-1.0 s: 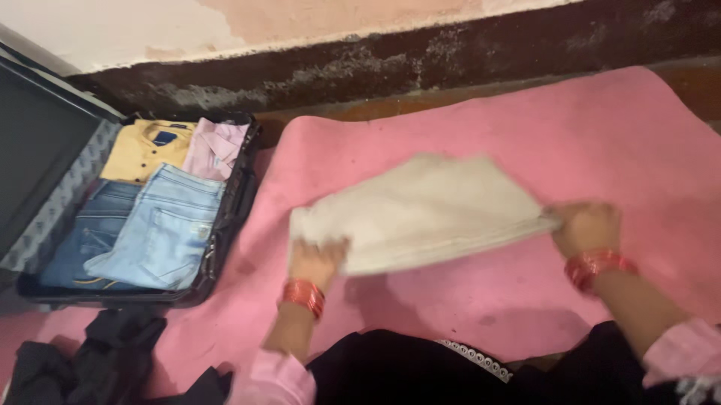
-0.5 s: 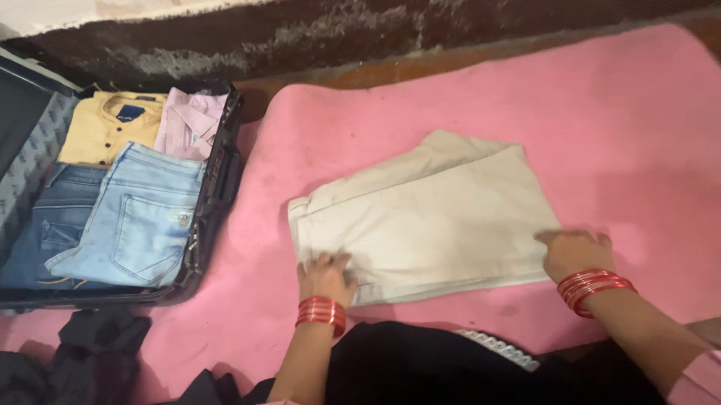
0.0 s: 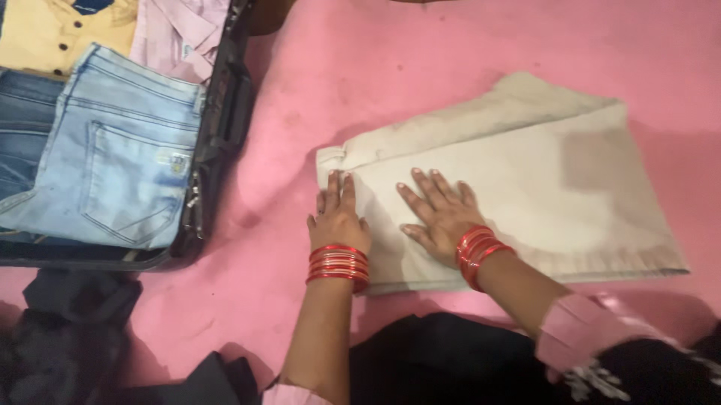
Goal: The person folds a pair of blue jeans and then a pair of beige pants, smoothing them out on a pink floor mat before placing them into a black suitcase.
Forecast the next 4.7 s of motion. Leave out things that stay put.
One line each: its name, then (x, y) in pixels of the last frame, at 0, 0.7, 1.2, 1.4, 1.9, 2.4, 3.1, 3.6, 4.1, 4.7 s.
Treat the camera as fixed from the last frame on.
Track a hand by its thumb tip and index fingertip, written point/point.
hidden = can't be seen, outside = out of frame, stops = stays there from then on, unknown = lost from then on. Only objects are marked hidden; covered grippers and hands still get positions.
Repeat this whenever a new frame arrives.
left hand: (360, 223)/(350, 177) (341, 199)/(324, 183) (345, 191)/(328, 182) (389, 200)/(360, 164) (427, 222)/(394, 175) (413, 217)/(392, 170) (423, 209)/(386, 167) stops
right hand: (403, 228)/(397, 182) (346, 209)/(341, 166) (383, 214)/(391, 167) (393, 279)/(385, 239) (508, 187)/(535, 151) (495, 211)/(512, 171) (549, 152)/(593, 123) (575, 175)/(637, 162) (598, 124)/(666, 118) (545, 199)/(586, 169)

